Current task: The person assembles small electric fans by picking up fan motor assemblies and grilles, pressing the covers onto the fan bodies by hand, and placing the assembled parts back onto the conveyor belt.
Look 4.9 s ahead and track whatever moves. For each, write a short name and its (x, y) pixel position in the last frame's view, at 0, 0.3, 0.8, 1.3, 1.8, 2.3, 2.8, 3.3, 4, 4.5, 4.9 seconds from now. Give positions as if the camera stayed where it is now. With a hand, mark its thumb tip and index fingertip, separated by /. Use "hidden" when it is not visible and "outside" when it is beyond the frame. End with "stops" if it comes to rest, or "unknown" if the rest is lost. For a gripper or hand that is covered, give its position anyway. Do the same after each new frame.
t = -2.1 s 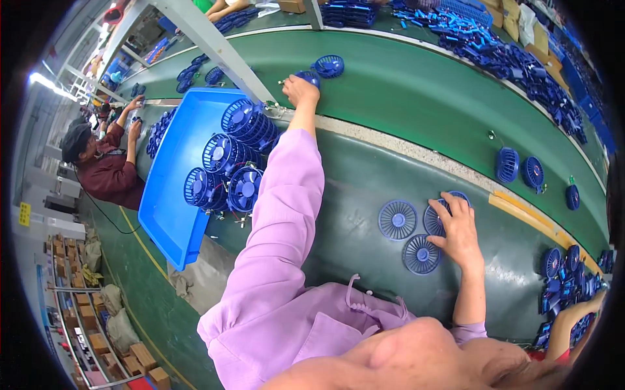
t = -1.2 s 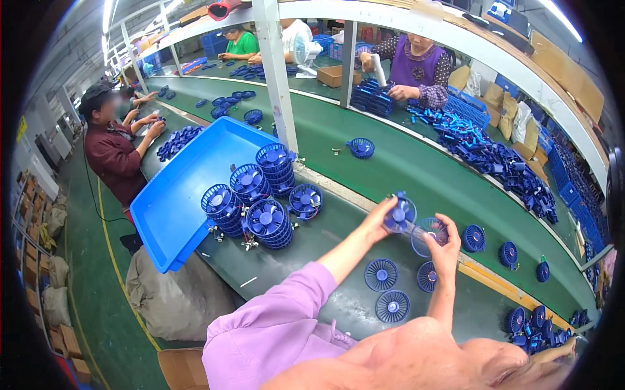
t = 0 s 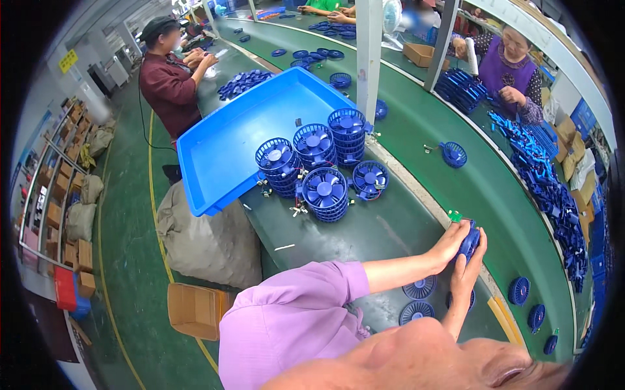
blue fan body with motor: (467, 240) (469, 237) (497, 246) (535, 313) stops
round blue fan grille: (472, 243) (474, 239) (500, 248) (537, 313) stops
blue fan body with motor: (453, 154) (453, 154) (453, 154) (472, 175) (481, 221) (480, 245) (491, 269) (492, 268) (519, 256) (519, 272) (519, 272)
round blue fan grille: (461, 299) (461, 299) (461, 299) (467, 293) (486, 285) (512, 284) (488, 267) (491, 268) (520, 256) (522, 272) (522, 272)
blue fan body with motor: (379, 109) (379, 109) (379, 109) (379, 109) (379, 109) (379, 109) (379, 109) (379, 109) (379, 109) (427, 161) (444, 195)
round blue fan grille: (418, 285) (418, 285) (418, 285) (418, 285) (418, 285) (418, 285) (418, 285) (418, 285) (418, 285) (421, 280) (433, 264)
left hand: (464, 223)/(470, 223) (469, 240)/(469, 224) (469, 235)/(469, 215) (464, 172)/(454, 163) (465, 204)/(465, 195) (455, 215)/(459, 213) (454, 223)/(460, 229) (453, 216)/(457, 221) (459, 223)/(461, 212) (426, 155)/(422, 146) (442, 181)/(440, 181)
right hand: (460, 253)/(480, 230) (470, 250)/(476, 231) (487, 252)/(505, 245) (438, 305)/(464, 284) (455, 287)/(479, 273) (489, 272)/(507, 269) (440, 250)/(467, 232) (442, 246)/(465, 230) (493, 252)/(512, 248) (405, 297)/(424, 268) (421, 275)/(437, 255)

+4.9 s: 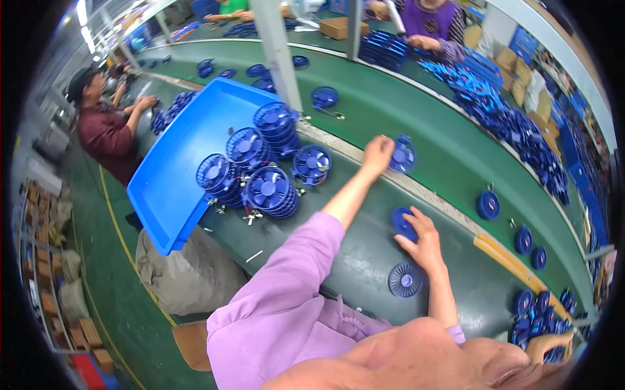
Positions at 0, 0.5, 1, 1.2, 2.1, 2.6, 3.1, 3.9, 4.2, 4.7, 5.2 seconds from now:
blue fan body with motor: (400, 154) (426, 192) (428, 192) (431, 186) (472, 187) (465, 191) (471, 195) stops
round blue fan grille: (406, 224) (436, 195) (434, 194) (437, 186) (474, 185) (467, 189) (474, 194) stops
left hand: (392, 142)/(390, 143) (420, 168)/(435, 177) (422, 176)/(430, 176) (435, 191)/(429, 175) (401, 170)/(476, 193) (330, 210)/(408, 224) (478, 236)/(469, 243) (324, 246)/(300, 260) (303, 227)/(272, 237) (377, 240)/(368, 194) (369, 212)/(357, 198)
right hand: (399, 239)/(408, 215) (438, 193)/(449, 180) (425, 209)/(441, 178) (442, 200)/(432, 184) (452, 196)/(472, 185) (454, 202)/(469, 190) stops

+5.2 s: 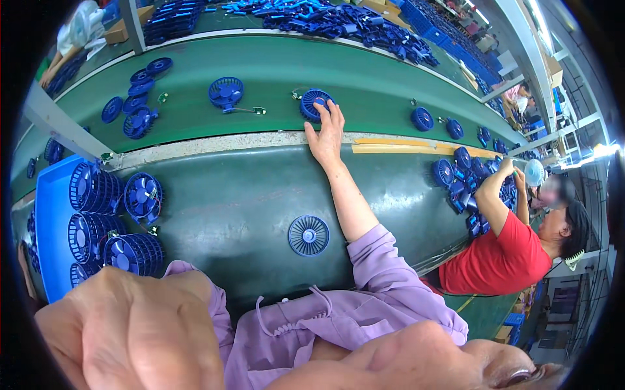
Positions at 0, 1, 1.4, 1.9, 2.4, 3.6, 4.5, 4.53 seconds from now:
blue fan body with motor: (315, 105) (322, 105) (325, 105) (397, 114) stops
round blue fan grille: (316, 103) (324, 103) (328, 103) (400, 112) stops
blue fan body with motor: (226, 93) (226, 93) (226, 93) (260, 111) (269, 116) (259, 158) (269, 157) (265, 158)
round blue fan grille: (309, 236) (309, 236) (309, 236) (301, 231) (316, 210) (267, 150) stops

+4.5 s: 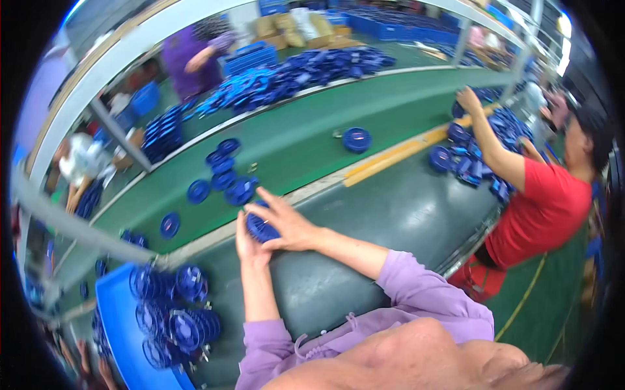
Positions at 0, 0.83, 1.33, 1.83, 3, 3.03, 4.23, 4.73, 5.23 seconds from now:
blue fan body with motor: (260, 226) (301, 166) (297, 162) stops
round blue fan grille: (264, 222) (303, 162) (298, 159) stops
blue fan body with motor: (241, 191) (241, 191) (241, 191) (241, 191) (241, 191) (241, 191) (241, 191) (311, 158) (306, 164)
round blue fan grille: (198, 191) (198, 191) (198, 191) (198, 191) (198, 191) (198, 191) (325, 147) (316, 155) (312, 162)
bunch of blue fan grilles: (223, 163) (223, 163) (223, 163) (257, 142) (264, 212) (265, 216) (298, 251) stops
left hand: (238, 212)/(255, 202) (262, 211)/(265, 207) (271, 212)/(269, 208) (275, 208)/(272, 206) (227, 217)/(226, 210) (225, 217)/(226, 210) (272, 223)/(271, 220) (265, 215)/(266, 212) (268, 209)/(269, 203)
right hand: (261, 249)/(250, 206) (308, 170)/(313, 145) (276, 169)/(272, 142) (261, 159)/(243, 140) (283, 223)/(267, 211) (282, 227)/(267, 215) (326, 141)/(327, 135) (303, 170)/(317, 143) (303, 178)/(316, 150)

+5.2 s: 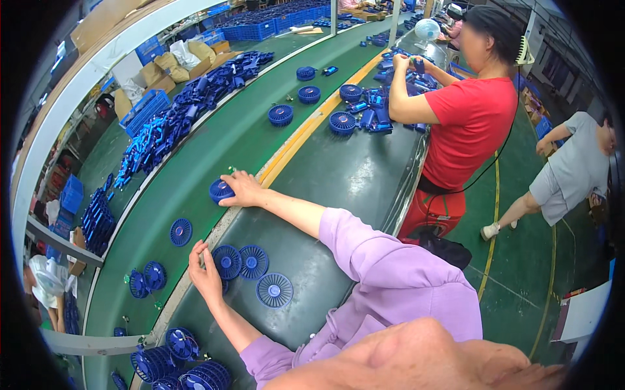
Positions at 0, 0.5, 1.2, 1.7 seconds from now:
blue fan body with motor: (222, 192) (197, 266) (192, 272) (188, 272)
round blue fan grille: (224, 188) (197, 261) (192, 269) (189, 269)
left hand: (204, 250)/(203, 244) (172, 264)/(185, 246) (163, 269)/(172, 254) (165, 275)/(164, 263)
right hand: (222, 206)/(222, 176) (212, 279)/(183, 248) (203, 287)/(172, 256) (190, 285)/(172, 260)

